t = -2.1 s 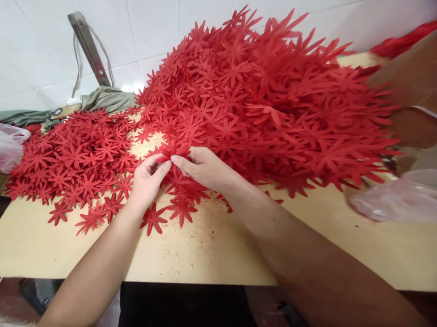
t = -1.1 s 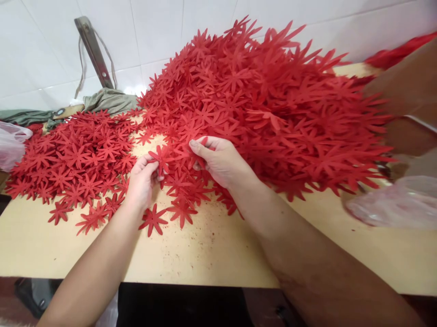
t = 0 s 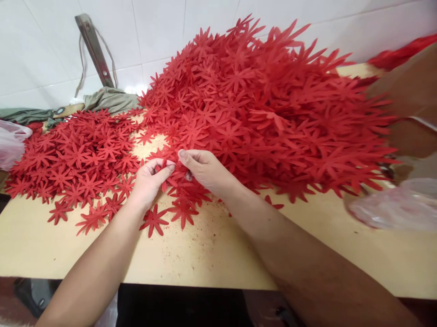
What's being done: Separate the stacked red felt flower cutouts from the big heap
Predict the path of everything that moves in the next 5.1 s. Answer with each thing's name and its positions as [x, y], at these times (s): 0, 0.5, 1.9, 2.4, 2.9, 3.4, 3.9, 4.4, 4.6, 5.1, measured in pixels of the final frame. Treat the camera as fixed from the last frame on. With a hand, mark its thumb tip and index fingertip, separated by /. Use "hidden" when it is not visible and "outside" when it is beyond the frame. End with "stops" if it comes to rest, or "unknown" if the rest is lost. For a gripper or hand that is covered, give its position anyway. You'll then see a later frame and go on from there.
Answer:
small stack of red felt flower cutouts: [174, 165] [173, 159] [172, 171] [171, 171] [174, 170] [180, 164] [166, 158] [172, 163] [175, 162] [183, 158]
left hand: [178, 166]/[172, 165] [172, 161]/[162, 167] unknown
right hand: [177, 150]/[183, 169] [183, 143]/[198, 162] [169, 168]/[179, 165] [172, 166]/[182, 162] [176, 163]/[187, 167] [177, 155]/[186, 173] [180, 158]/[190, 155] [170, 168]/[171, 163] [173, 165]/[174, 161] [190, 146]/[200, 149]

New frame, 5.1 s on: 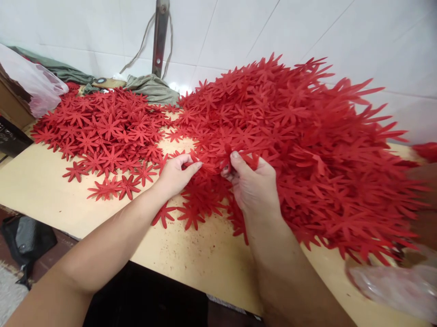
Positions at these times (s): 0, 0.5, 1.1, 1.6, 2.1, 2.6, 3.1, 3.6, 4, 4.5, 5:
small stack of red felt flower cutouts: [215, 162] [212, 166] [215, 161] [208, 163] [211, 162] [205, 162] [203, 165] [197, 154] [200, 162] [209, 164] [205, 163]
left hand: [202, 164]/[192, 171] [208, 164]/[192, 171] [198, 156]/[192, 153] [195, 159]/[194, 165] [194, 161]/[193, 163] [190, 167]/[201, 154] [202, 154]/[200, 161] [190, 154]/[189, 151] [201, 161]/[196, 164] [203, 158]/[193, 168] [193, 155]/[192, 145]
right hand: [229, 152]/[235, 159] [218, 163]/[218, 161] [230, 155]/[237, 159] [215, 160]/[218, 165] [222, 154]/[230, 172] [207, 163]/[211, 162] [207, 164]/[210, 167] [206, 163]/[221, 147] [199, 165]/[199, 158] [218, 156]/[218, 167] [213, 158]/[218, 164]

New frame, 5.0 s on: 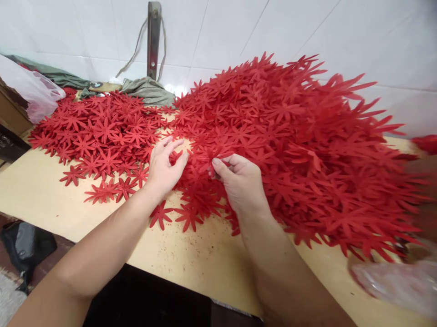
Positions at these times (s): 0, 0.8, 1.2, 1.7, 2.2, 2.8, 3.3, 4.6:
small stack of red felt flower cutouts: [201, 163] [190, 161] [197, 162] [196, 163] [210, 162] [212, 160] [205, 160] [203, 161]
left hand: [188, 155]/[188, 146] [176, 146]/[177, 151] [192, 157]/[190, 159] [187, 154]/[184, 168] [199, 157]/[183, 174] [197, 157]/[187, 173] [204, 161]/[202, 160] [196, 156]/[196, 151]
right hand: [208, 158]/[214, 164] [200, 163]/[208, 167] [203, 163]/[209, 165] [206, 162]/[208, 164] [222, 154]/[229, 158] [223, 152]/[229, 158] [204, 157]/[224, 177] [211, 159]/[221, 158]

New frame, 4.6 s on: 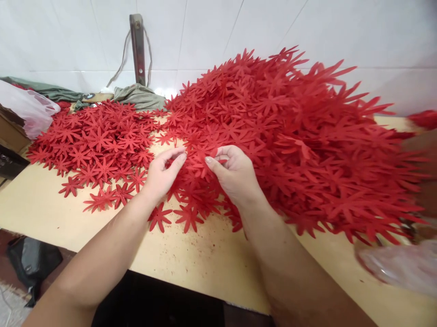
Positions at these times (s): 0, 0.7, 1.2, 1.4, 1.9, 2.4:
small stack of red felt flower cutouts: [195, 161] [200, 158] [203, 157] [192, 162] [157, 151] [161, 156]
red felt flower cutout: [159, 217] [159, 217] [159, 217] [159, 217] [159, 217] [195, 168]
left hand: [188, 157]/[188, 152] [183, 160]/[185, 151] [199, 163]/[195, 155] [192, 158]/[187, 158] [156, 147]/[160, 138] [156, 148]/[162, 142]
right hand: [203, 159]/[213, 157] [224, 147]/[231, 152] [206, 147]/[212, 156] [196, 154]/[200, 166] [161, 211]/[163, 193] [182, 173]/[186, 181]

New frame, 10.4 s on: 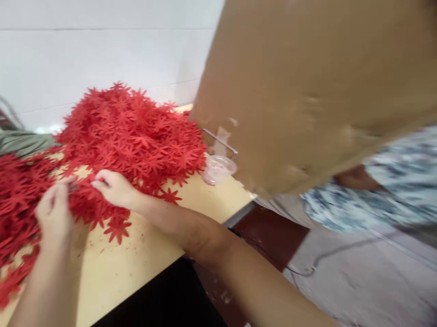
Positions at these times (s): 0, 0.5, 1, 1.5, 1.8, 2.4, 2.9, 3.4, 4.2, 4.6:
small stack of red felt flower cutouts: [81, 185] [96, 190] [94, 193] [86, 197] [88, 196] [87, 194] [89, 194] [94, 186] [98, 188] [96, 191]
left hand: [73, 185]/[80, 183] [98, 191]/[95, 185] [90, 190]/[89, 191] [72, 189]/[71, 196] [74, 191]/[66, 192] [90, 191]/[81, 193] [93, 189]/[87, 191] [94, 190]/[87, 187] [98, 191]/[96, 184] [95, 190]/[96, 186]
right hand: [91, 183]/[98, 187] [95, 187]/[102, 192] [94, 191]/[100, 191] [93, 197]/[97, 197] [101, 190]/[103, 191] [83, 196]/[101, 190] [86, 197]/[99, 200] [98, 180]/[110, 187] [95, 184]/[112, 189] [87, 188]/[108, 195]

